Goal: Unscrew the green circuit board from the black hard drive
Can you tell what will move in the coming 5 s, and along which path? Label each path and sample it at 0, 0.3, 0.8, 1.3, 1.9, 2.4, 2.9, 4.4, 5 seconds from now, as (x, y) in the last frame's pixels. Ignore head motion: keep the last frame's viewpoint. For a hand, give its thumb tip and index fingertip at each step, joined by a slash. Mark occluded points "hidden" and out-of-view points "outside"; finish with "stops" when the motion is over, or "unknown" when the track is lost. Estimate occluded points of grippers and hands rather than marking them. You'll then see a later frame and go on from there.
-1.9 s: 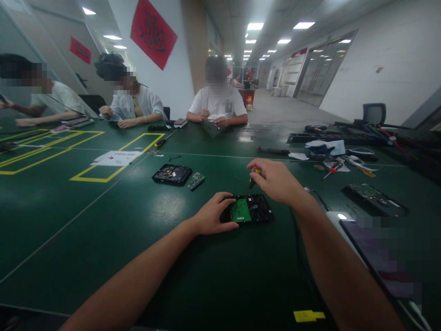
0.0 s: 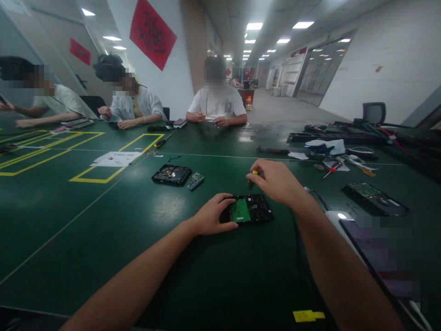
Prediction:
right hand: (249, 174)/(252, 175) (250, 176)/(248, 175) (253, 173)/(244, 174) (251, 172)/(246, 175) (250, 174)/(244, 176) (249, 176)/(248, 174) (250, 174)/(245, 174) stops

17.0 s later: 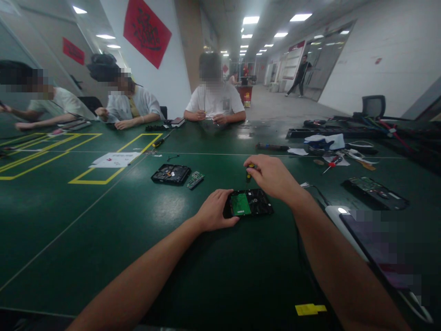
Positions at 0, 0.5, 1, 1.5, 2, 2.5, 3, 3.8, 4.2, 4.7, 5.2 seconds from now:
black hard drive with green circuit board: (248, 203) (248, 199) (248, 199) (249, 199) (247, 199) (248, 199) (248, 199) (247, 199) (247, 199) (248, 200) (257, 210)
left hand: (238, 219)/(236, 192) (253, 212)/(251, 182) (364, 234)/(313, 194) (240, 210)/(244, 199) (240, 216)/(239, 196) (239, 214)/(235, 192) (240, 213)/(234, 193) (240, 214)/(234, 193) (239, 214)/(235, 193) (240, 217)/(236, 189) (239, 213)/(241, 210)

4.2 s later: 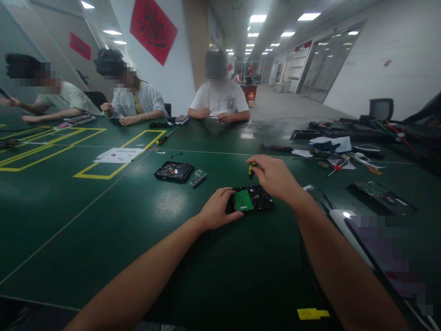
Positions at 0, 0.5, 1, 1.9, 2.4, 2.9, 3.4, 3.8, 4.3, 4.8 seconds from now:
black hard drive with green circuit board: (250, 200) (251, 200) (260, 211) (260, 208) (246, 203) (245, 203) (243, 208) (242, 200) stops
yellow and black screwdriver: (250, 173) (250, 173) (251, 181) (258, 183) (245, 184) (246, 184) (247, 192) (248, 187) stops
left hand: (242, 214)/(237, 193) (242, 217)/(239, 189) (241, 213)/(244, 210) (247, 223)/(246, 202) (249, 217)/(235, 206) (242, 217)/(246, 192) (238, 225)/(242, 198) (241, 215)/(240, 191) stops
right hand: (255, 167)/(245, 164) (254, 167)/(245, 164) (253, 175)/(246, 172) (257, 178)/(254, 180) (245, 179)/(242, 176) (247, 176)/(246, 174) (243, 179)/(243, 181) (248, 179)/(244, 176) (253, 177)/(243, 177) (248, 173)/(248, 176)

